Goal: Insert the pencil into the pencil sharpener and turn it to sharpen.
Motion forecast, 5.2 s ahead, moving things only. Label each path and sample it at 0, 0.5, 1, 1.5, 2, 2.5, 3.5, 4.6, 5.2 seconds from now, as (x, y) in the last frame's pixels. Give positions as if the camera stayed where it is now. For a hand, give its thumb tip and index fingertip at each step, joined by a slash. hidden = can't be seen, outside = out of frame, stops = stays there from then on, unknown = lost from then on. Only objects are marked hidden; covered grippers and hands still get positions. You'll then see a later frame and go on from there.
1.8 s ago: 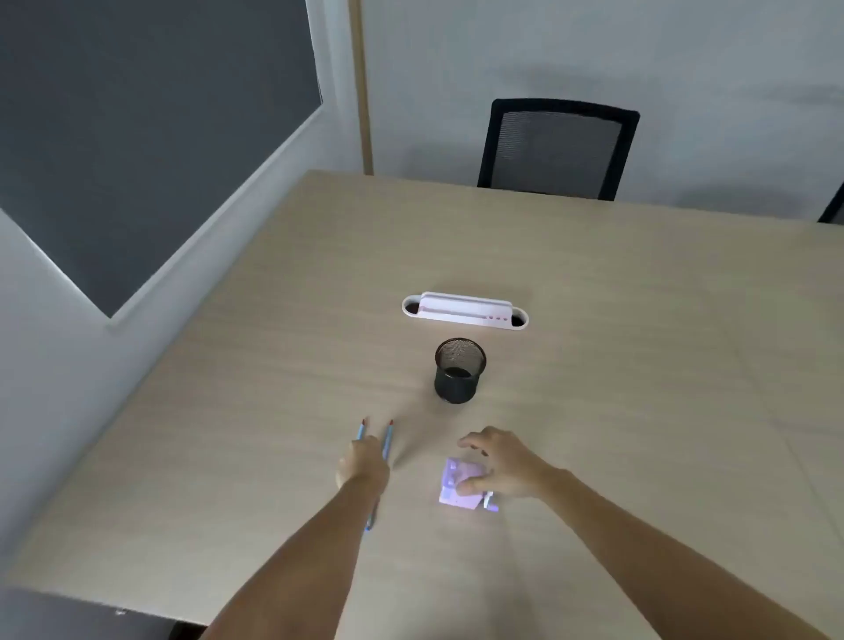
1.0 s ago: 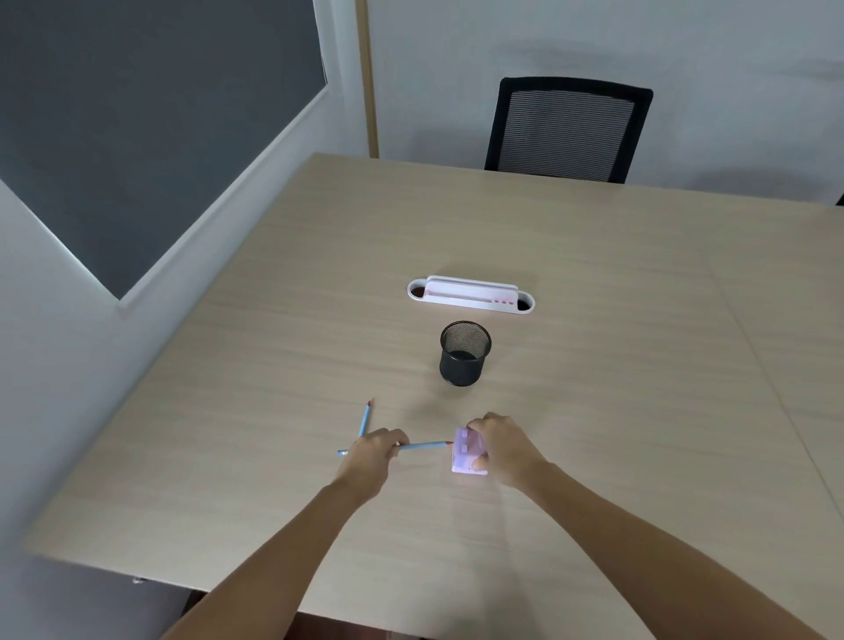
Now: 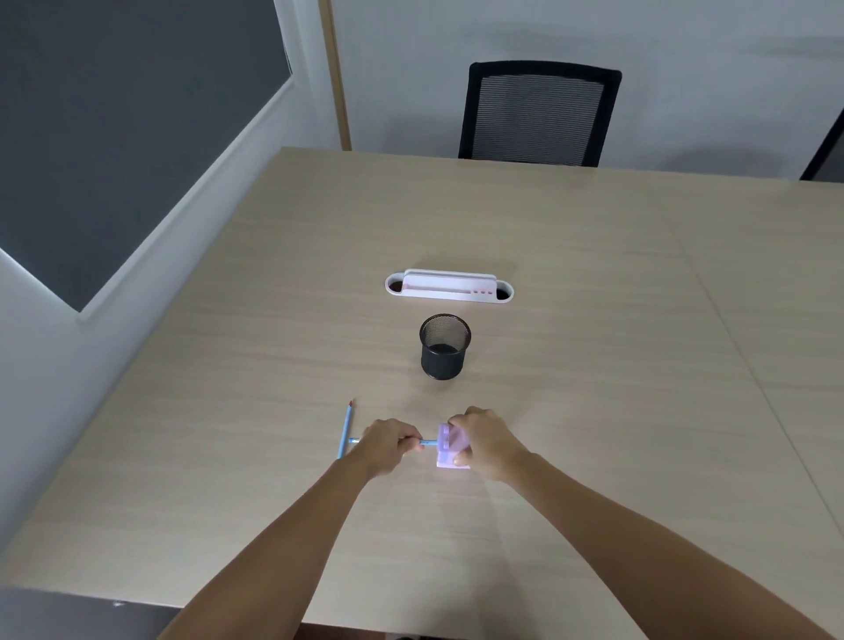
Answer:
purple hand-crank pencil sharpener: (455, 446) (467, 448) (471, 452) (473, 440) stops
left hand: (413, 437)/(419, 446) (464, 470)/(471, 410) (463, 501)/(460, 460) (464, 488)/(461, 455) (456, 484)/(461, 455) (458, 490)/(461, 454) (469, 481)/(466, 456) stops
right hand: (464, 445)/(457, 433) (507, 457)/(502, 455) (492, 470)/(492, 480) (515, 438)/(503, 445) (498, 475)/(497, 484) (489, 451)/(487, 458) (500, 455)/(498, 465) (506, 446)/(502, 446) (501, 443)/(501, 447)

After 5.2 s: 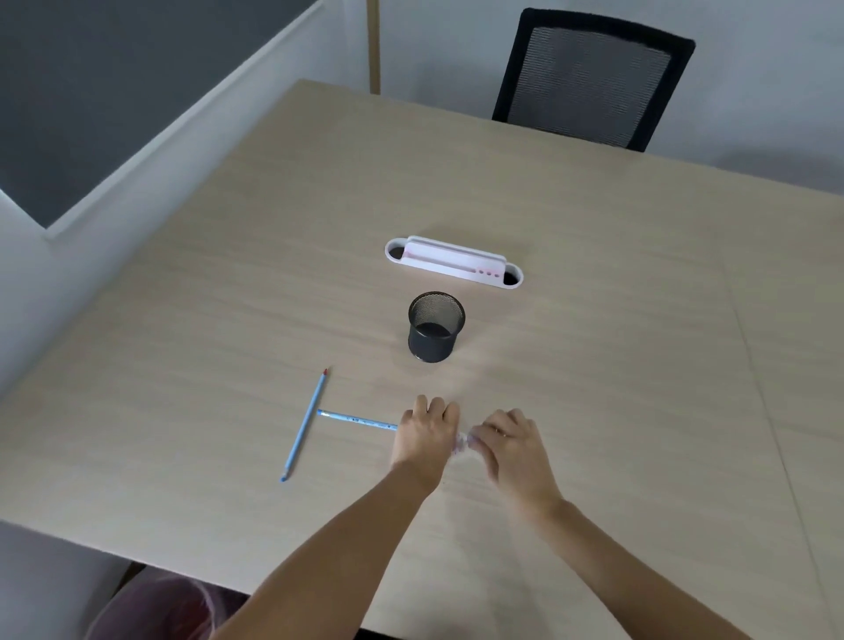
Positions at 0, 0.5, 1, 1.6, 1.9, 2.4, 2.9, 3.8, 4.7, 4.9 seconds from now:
left hand: (439, 470)/(437, 446) (423, 467)/(437, 447) (433, 481)/(438, 450) (426, 483)/(437, 447) (433, 475)/(441, 447) (426, 470)/(441, 444) (426, 480)/(440, 447) stops
right hand: (475, 444)/(474, 449) (470, 489)/(462, 488) (475, 460)/(465, 459) (477, 435)/(472, 435) (473, 478)/(465, 484) (482, 475)/(465, 471) (483, 419)/(481, 426) (471, 475)/(462, 481) (485, 415)/(486, 421) (483, 456)/(473, 455)

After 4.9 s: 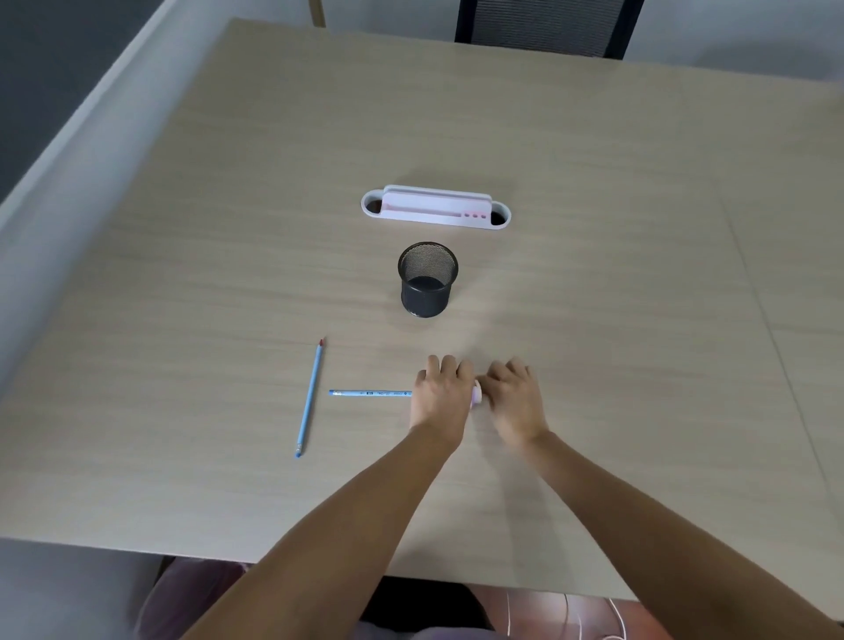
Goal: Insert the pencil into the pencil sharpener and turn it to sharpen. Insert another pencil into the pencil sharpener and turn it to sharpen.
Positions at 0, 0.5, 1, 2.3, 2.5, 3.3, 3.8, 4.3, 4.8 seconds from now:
light blue pencil: (382, 393) (382, 393) (382, 393) (382, 393) (382, 393) (382, 393) (386, 398) (373, 401) (342, 388)
left hand: (447, 435)/(453, 403) (448, 438)/(454, 400) (455, 414)/(456, 390) (456, 430)/(459, 402) (451, 427)/(456, 402) (455, 430)/(468, 340) (421, 388)/(417, 395) (424, 391)/(397, 402) (364, 367)/(366, 373)
right hand: (493, 402)/(484, 402) (490, 368)/(485, 370) (495, 388)/(493, 393) (499, 422)/(493, 427) (494, 367)/(491, 367) (463, 427)/(466, 369) (459, 411)/(460, 379) stops

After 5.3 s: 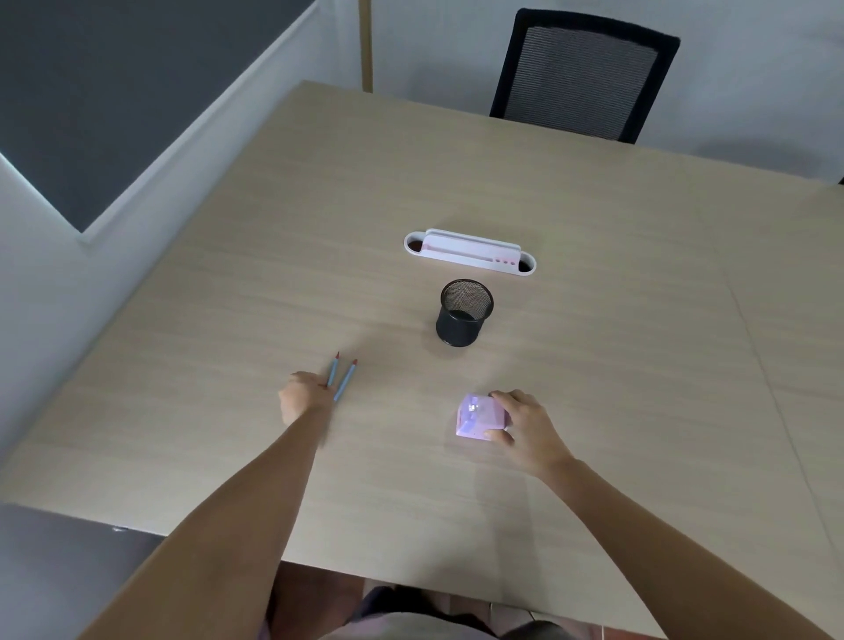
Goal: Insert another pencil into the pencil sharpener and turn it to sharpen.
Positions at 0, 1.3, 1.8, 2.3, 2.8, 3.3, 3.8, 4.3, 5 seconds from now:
light blue pencil: (336, 395) (356, 401) stops
light blue pencil: (330, 379) (362, 395) (409, 423) (411, 410) (423, 407) stops
left hand: (332, 391)/(330, 389) (362, 394)/(356, 401) (409, 420)/(409, 428) (423, 408)/(425, 416) (438, 405)/(443, 416) (482, 439)/(496, 382) (471, 436)/(482, 401) stops
right hand: (490, 430)/(492, 398) (490, 429)/(490, 396) (491, 429)/(490, 399) (490, 432)/(490, 399) (488, 430)/(491, 397) (526, 450)/(517, 432) (516, 438)/(510, 441) (530, 399)/(526, 405) (529, 407)/(528, 416)

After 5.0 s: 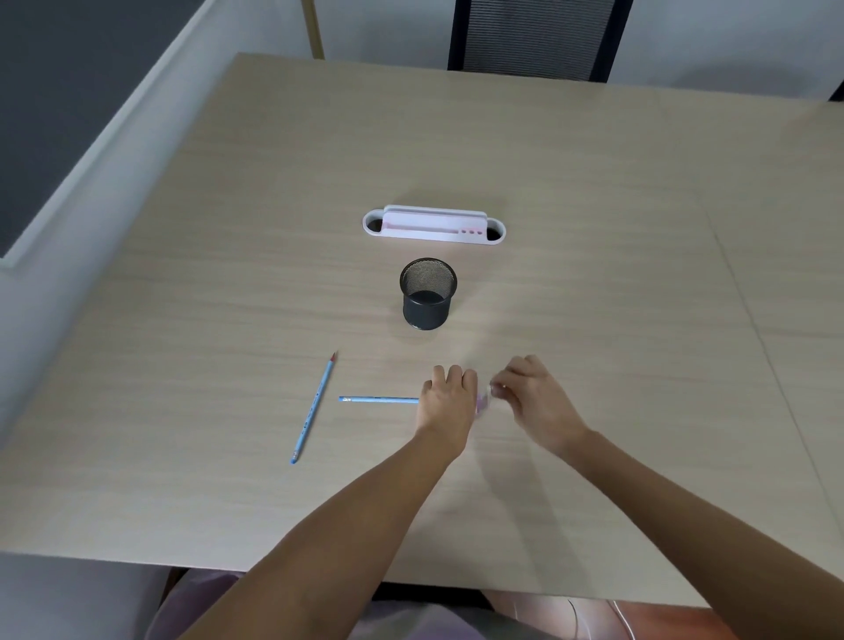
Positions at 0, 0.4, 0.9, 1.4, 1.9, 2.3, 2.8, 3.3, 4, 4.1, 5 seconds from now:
right hand: (499, 389)/(499, 398) (491, 430)/(489, 440) (498, 404)/(495, 409) (497, 376)/(498, 379) (505, 419)/(500, 430) (506, 403)/(496, 409) (501, 374)/(498, 376) (513, 421)/(502, 430) (500, 419)/(504, 431) (506, 400)/(508, 411) (493, 371)/(487, 376)

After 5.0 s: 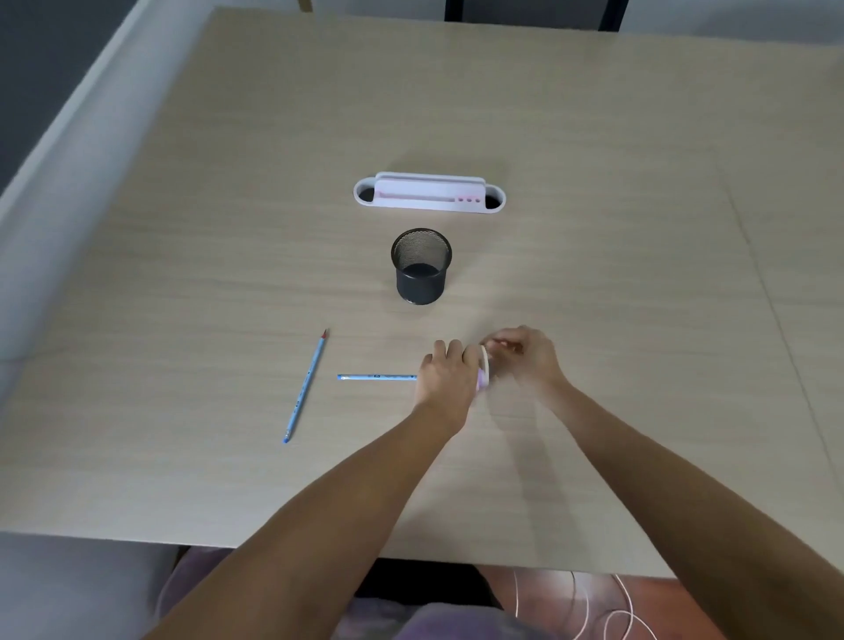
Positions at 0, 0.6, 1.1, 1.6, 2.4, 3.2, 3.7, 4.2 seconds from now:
right hand: (490, 347)/(483, 352) (505, 354)/(496, 380) (495, 403)/(485, 412) (490, 348)/(487, 366) (492, 339)/(489, 355) (496, 341)/(495, 362) (504, 367)/(501, 394) (500, 396)/(500, 421)

